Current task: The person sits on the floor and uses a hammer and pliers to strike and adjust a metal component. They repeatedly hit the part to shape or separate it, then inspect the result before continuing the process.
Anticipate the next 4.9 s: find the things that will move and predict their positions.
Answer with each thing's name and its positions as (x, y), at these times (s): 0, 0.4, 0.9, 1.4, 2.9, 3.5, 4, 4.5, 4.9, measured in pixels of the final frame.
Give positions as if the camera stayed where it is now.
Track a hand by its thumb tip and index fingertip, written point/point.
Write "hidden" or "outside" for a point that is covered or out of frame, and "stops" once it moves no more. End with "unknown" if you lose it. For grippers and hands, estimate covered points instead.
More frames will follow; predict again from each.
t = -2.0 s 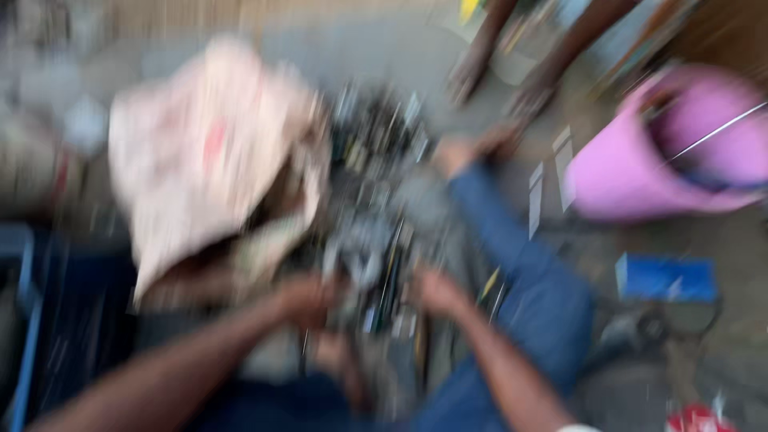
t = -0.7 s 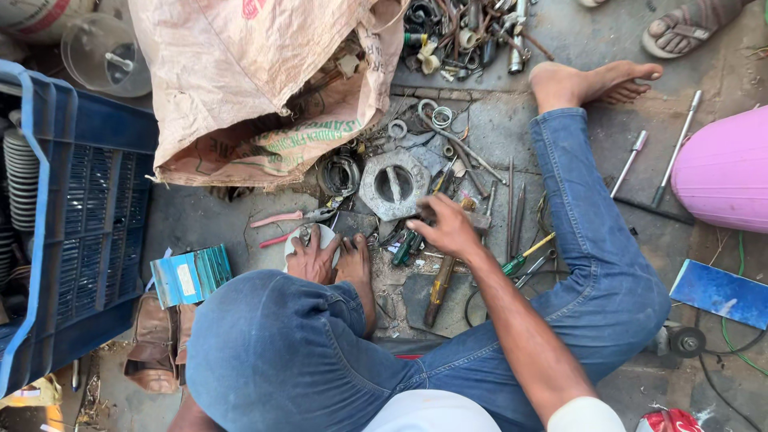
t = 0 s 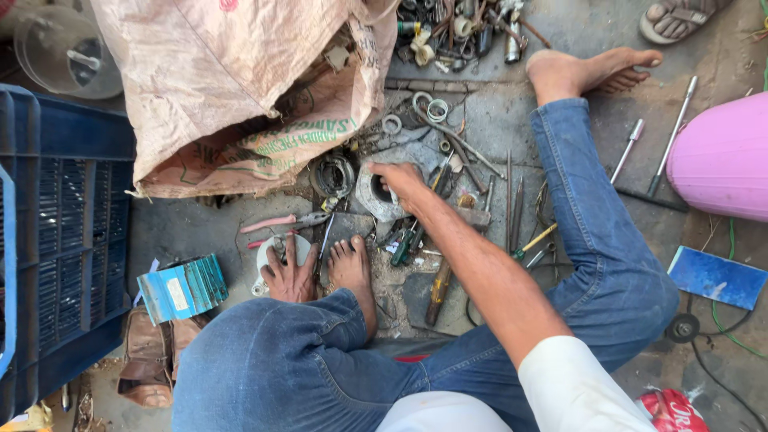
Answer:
hexagonal iron weight: (386, 187) (389, 192) (411, 167) (419, 172) stops
curved metal brake shoe: (342, 175) (342, 175) (342, 175) (342, 175) (452, 234) (474, 245) (472, 252) (467, 259) (456, 261)
curved metal brake shoe: (320, 176) (320, 176) (320, 176) (320, 176) (382, 216) (407, 232) (413, 231) (417, 220) (418, 225)
white round plate with metal lever: (283, 260) (283, 275) (281, 270) (283, 298) stops
left hand: (328, 286)/(330, 261) (323, 277)/(324, 252) (315, 288)/(316, 258) (303, 250)/(288, 227) (406, 263)/(394, 228) (447, 267)/(435, 233) (454, 267)/(441, 231) (454, 256)/(449, 214) (442, 260)/(445, 217)
right hand: (371, 163)/(373, 166) (385, 173)/(384, 173) (410, 148)/(412, 151) (456, 230)/(459, 209) (457, 243)/(444, 192) (481, 269)/(472, 205) (489, 244)/(464, 211) (484, 242)/(460, 221) (467, 239)/(450, 220)

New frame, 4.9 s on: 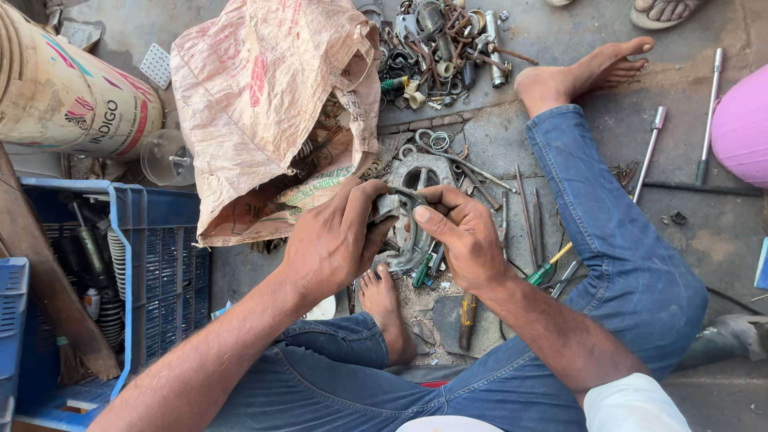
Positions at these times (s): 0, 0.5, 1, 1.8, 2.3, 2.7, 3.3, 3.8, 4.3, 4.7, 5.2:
curved metal brake shoe: (415, 234) (409, 229) (397, 230) (400, 252) (399, 224) (392, 227) (407, 229) (443, 230) (504, 220) (521, 221) (521, 221)
curved metal brake shoe: (384, 210) (380, 219) (346, 190) (364, 248) (371, 233) (364, 216) (321, 167) (311, 169) (318, 168) (347, 186) (397, 236)
left hand: (390, 228)/(380, 189) (382, 231)/(382, 197) (363, 193)/(348, 167) (383, 233)/(393, 208) (385, 260)/(398, 194) (390, 238)/(380, 175) (355, 183)/(322, 124) (341, 182)/(315, 124) (348, 181)/(338, 147) (366, 205)/(367, 183) (409, 250)/(421, 222)
right hand: (421, 213)/(412, 203) (420, 219)/(404, 201) (408, 243)/(403, 211) (406, 235)/(386, 210) (402, 237)/(402, 198) (390, 259)/(395, 212) (411, 247)/(402, 223) (449, 239)/(452, 230) (509, 209)/(491, 199) (500, 178)/(488, 170) (424, 235)/(416, 219)

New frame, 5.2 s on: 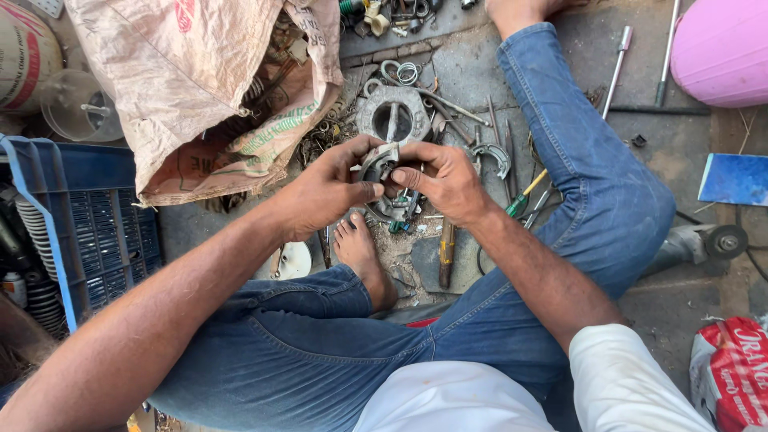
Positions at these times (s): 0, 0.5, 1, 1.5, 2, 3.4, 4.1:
curved metal brake shoe: (370, 178) (374, 178) (380, 175) (360, 166) (346, 158) (361, 169) (343, 165)
left hand: (385, 191)/(395, 159) (376, 193)/(395, 144) (368, 193)/(395, 155) (349, 186)/(374, 152) (352, 178)/(360, 139) (368, 173)/(376, 131) (353, 172)/(365, 131)
right hand: (399, 174)/(388, 157) (401, 188)/(397, 184) (396, 193)/(387, 182) (422, 197)/(433, 192) (407, 164)/(410, 143) (390, 195)/(391, 188) (429, 135)/(430, 117)

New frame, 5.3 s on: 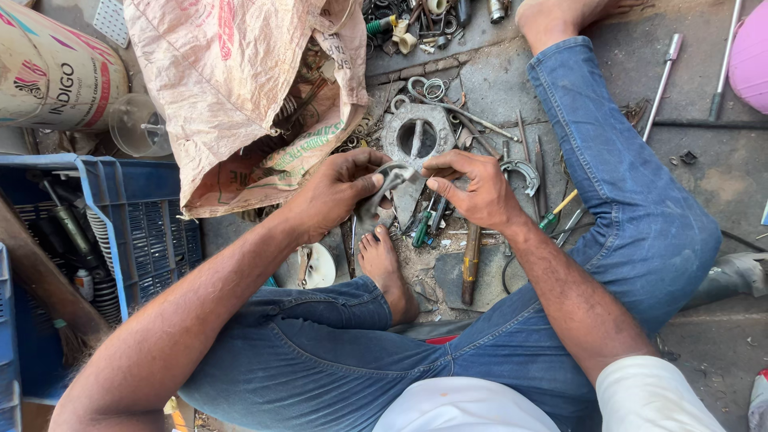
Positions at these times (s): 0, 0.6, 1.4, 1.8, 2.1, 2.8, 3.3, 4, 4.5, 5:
curved metal brake shoe: (384, 186) (376, 180) (397, 176) (400, 168) (394, 171) (385, 136) stops
pliers with pink and red handles: hidden hidden hidden hidden hidden hidden (296, 221) (312, 220) (318, 216) (436, 203)
left hand: (382, 178)/(396, 169) (380, 195)/(377, 165) (373, 165)/(364, 133) (374, 163)/(364, 134) (373, 163)/(365, 133) (368, 162)/(363, 130) (347, 146)/(343, 110) (325, 235)/(318, 220) (320, 218)/(315, 207) (403, 191)/(404, 167)
right hand: (429, 186)/(426, 167) (406, 214)/(395, 192) (419, 184)/(421, 193) (426, 170)/(424, 183) (419, 171)/(413, 181) (406, 158)/(400, 174) (476, 170)/(485, 165) (478, 167)/(491, 154) (495, 161)/(506, 150) (427, 241)/(416, 206)

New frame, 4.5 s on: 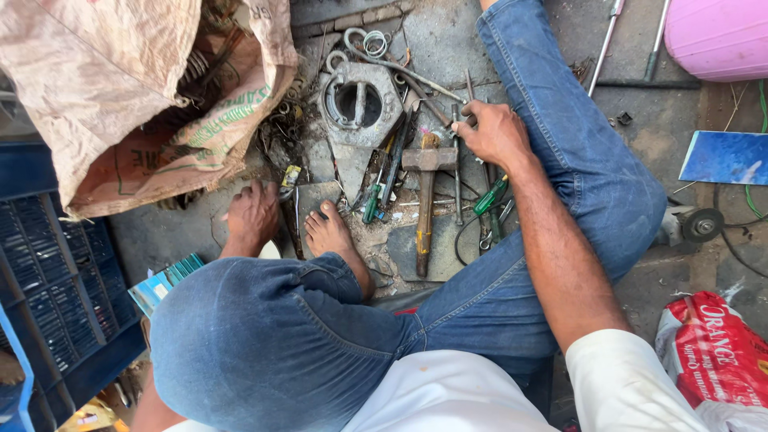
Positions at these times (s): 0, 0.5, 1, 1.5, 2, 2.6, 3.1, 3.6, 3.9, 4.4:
pliers with pink and red handles: (270, 202) (413, 191) (493, 105) (529, 145) (521, 170) stops
wooden-handled hammer: (426, 200) (426, 200) (426, 200) (426, 200) (437, 208) (436, 205) (434, 206) (412, 297) (427, 333) (566, 359)
left hand: (272, 202)/(265, 191) (369, 175)/(367, 146) (374, 173)/(372, 140) (361, 160)/(357, 125) (343, 133)/(334, 100) (345, 140)/(339, 110) (395, 178)/(367, 111) (410, 221)/(403, 172) (402, 263)/(400, 222) (396, 140)/(377, 113)
right hand: (457, 129)/(466, 117) (397, 224)/(381, 185) (474, 126)/(500, 105) (480, 137)/(502, 126) (422, 197)/(446, 209) (422, 185)/(441, 185) (415, 168)/(424, 167) (432, 232)/(445, 153) (408, 272)/(414, 193) (520, 189)/(611, 139)

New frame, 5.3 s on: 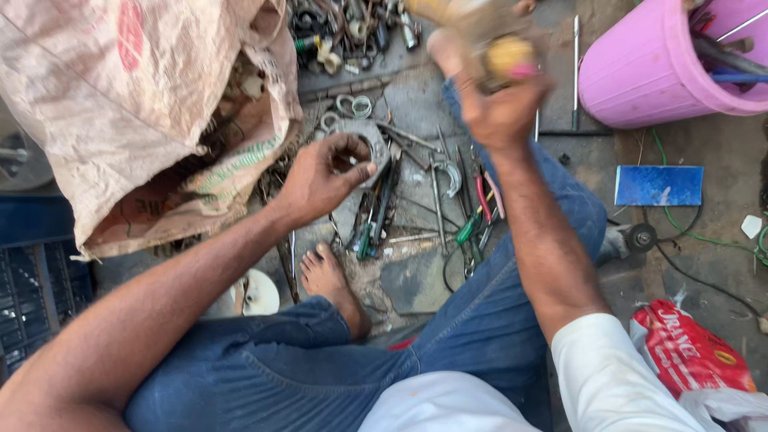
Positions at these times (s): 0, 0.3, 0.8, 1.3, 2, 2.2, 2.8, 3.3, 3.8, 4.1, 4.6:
wooden-handled hammer: (468, 24) (450, 83) (468, 142) (533, 232) (447, 207) (440, 222) (403, 219) (415, 232) (391, 237) (385, 236) (373, 246)
left hand: (371, 170)/(360, 160) (374, 160)/(364, 151) (388, 188)/(366, 129) (368, 182)/(359, 163) (327, 227)/(336, 214) (315, 217)/(325, 201) (268, 182)/(272, 167) (208, 146)/(192, 140) (179, 301)/(173, 291) (157, 361)/(148, 354) (259, 290)/(209, 282)
right hand: (458, 64)/(497, 54) (440, 98)/(466, 79) (451, 133)/(459, 119) (480, 181)/(445, 97) (400, 184)/(403, 184) (399, 212)/(406, 220) (402, 62)/(449, 41) (396, 213)/(401, 219) (407, 221)/(414, 224) (417, 226)/(415, 237) (401, 229)/(407, 235)

